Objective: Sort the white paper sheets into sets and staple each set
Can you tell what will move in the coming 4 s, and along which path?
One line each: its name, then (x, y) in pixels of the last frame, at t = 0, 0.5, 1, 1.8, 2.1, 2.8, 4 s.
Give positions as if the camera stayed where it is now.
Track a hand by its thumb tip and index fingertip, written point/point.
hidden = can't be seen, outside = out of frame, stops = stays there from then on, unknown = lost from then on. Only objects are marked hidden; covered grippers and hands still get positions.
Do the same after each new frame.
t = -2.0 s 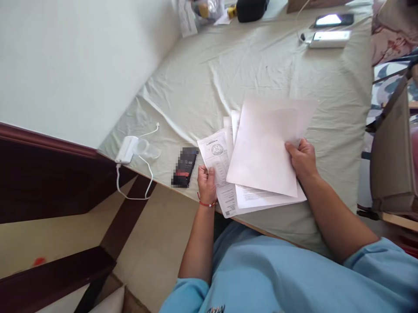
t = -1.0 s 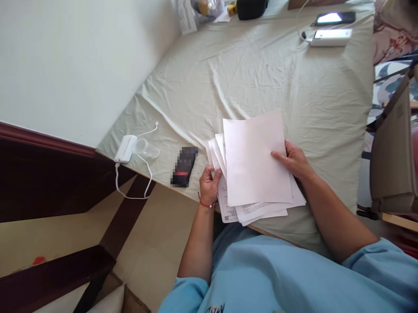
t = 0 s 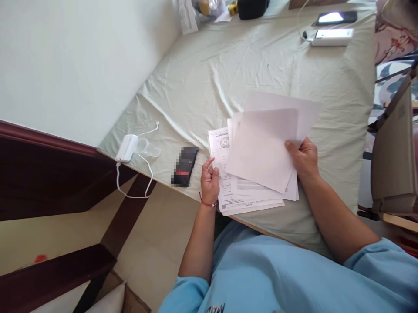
stack of white paper sheets: (261, 155) (266, 152) (261, 155) (253, 160) (253, 158) (267, 149) (260, 151)
left hand: (218, 167)/(214, 159) (218, 168)/(222, 169) (218, 169)/(221, 168) (220, 168)/(221, 170) (220, 168)/(217, 173) (218, 168)/(222, 166) (221, 169)/(214, 157)
right hand: (285, 142)/(288, 138) (292, 139)/(294, 135) (282, 143)/(281, 142) (274, 150)/(272, 148) (277, 148)/(276, 147) (293, 140)/(298, 137) (285, 141)/(289, 138)

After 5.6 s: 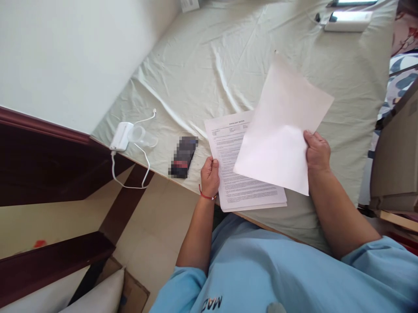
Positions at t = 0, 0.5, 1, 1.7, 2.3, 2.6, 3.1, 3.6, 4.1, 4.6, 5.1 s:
stack of white paper sheets: (266, 146) (267, 147) (267, 147) (268, 147) (253, 157) (250, 160) (248, 161) (246, 143) (272, 64) (258, 136) (265, 179)
left hand: (217, 159)/(221, 159) (217, 159)/(220, 159) (216, 159)/(207, 147) (221, 164)/(222, 154) (221, 163)/(221, 153) (215, 160)/(219, 155) (220, 160)/(221, 156) (210, 157)/(212, 152) (223, 136)/(224, 127) (218, 143)/(227, 147) (241, 173)/(241, 179)
right hand: (301, 131)/(301, 133) (303, 129)/(304, 134) (304, 129)/(305, 135) (304, 131)/(305, 134) (276, 144)/(279, 146) (271, 148)/(273, 151) (271, 150)/(273, 143) (276, 144)/(274, 137) (298, 135)/(301, 134) (282, 139)/(277, 145) (283, 136)/(285, 116)

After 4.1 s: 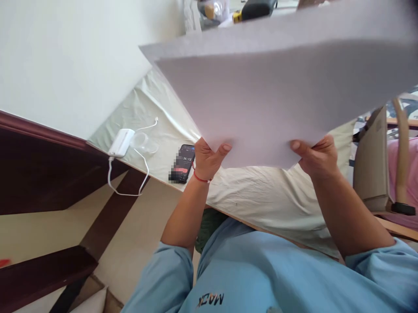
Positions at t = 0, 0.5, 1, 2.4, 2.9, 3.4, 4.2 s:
stack of white paper sheets: (268, 91) (256, 145) (262, 183) (261, 192) (256, 200) (258, 187) (257, 190)
left hand: (228, 144)/(227, 137) (222, 150)/(228, 155) (240, 178)/(240, 184) (242, 162)/(240, 169) (235, 171)/(231, 177) unknown
right hand: (289, 145)/(291, 144) (276, 147)/(272, 153) (277, 146)/(278, 129) (256, 148)/(253, 151) (241, 153)/(242, 159) (244, 146)/(244, 150) (248, 146)/(247, 150)

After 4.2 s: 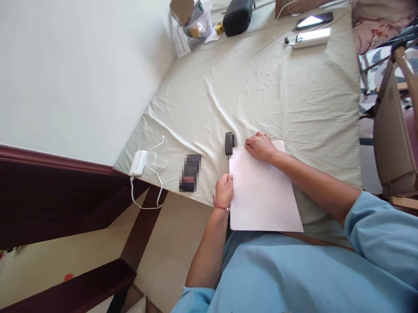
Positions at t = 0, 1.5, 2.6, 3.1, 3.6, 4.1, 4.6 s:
left hand: (231, 174)/(232, 183) (230, 172)/(230, 180) (227, 165)/(230, 164) (226, 165)/(229, 164) (232, 163)/(228, 151) (233, 167)/(231, 151) (229, 171)/(223, 165)
right hand: (247, 145)/(247, 149) (274, 142)/(268, 145) (277, 142)/(272, 145) (275, 142)/(273, 145) (276, 142)/(273, 146) (275, 143)/(273, 147) (271, 149)/(273, 153)

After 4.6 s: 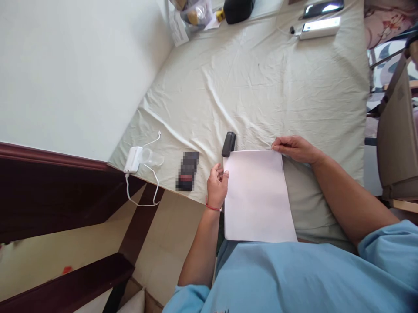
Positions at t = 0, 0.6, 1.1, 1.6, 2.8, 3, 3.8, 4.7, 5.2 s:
stack of white paper sheets: (258, 195) (271, 187) (264, 172) (264, 167) (264, 168) (270, 169) (270, 177) stops
left hand: (228, 170)/(222, 164) (245, 172)/(248, 172) (231, 167)/(234, 163) (224, 167)/(229, 164) (225, 167)/(228, 163) (225, 167)/(228, 164) (235, 169)/(230, 164) (223, 169)/(230, 166) (234, 170)/(228, 177)
right hand: (272, 149)/(274, 153) (289, 130)/(291, 134) (276, 141)/(277, 142) (282, 130)/(289, 130) (282, 129)/(283, 129) (282, 130)/(282, 130) (276, 140)/(280, 137) (281, 136)/(283, 131) (279, 137)/(281, 129)

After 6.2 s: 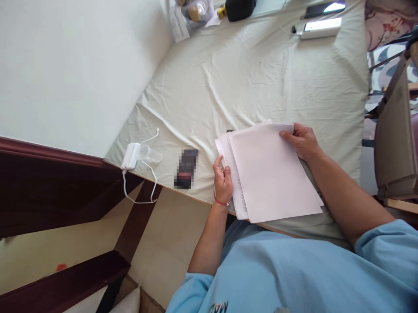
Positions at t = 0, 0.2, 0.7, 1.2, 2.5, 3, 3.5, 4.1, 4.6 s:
left hand: (228, 166)/(221, 157) (227, 166)/(221, 156) (225, 165)/(229, 165) (224, 165)/(227, 164) (238, 170)/(237, 165) (236, 168)/(233, 164) (235, 168)/(230, 163) (230, 168)/(232, 163) (235, 168)/(231, 164)
right hand: (280, 133)/(281, 131) (280, 133)/(281, 132) (284, 129)/(286, 128) (288, 127)/(288, 125) (282, 130)/(284, 131) (289, 124)/(292, 125) (288, 125)/(290, 123) (283, 129)/(287, 128) (284, 129)/(287, 128)

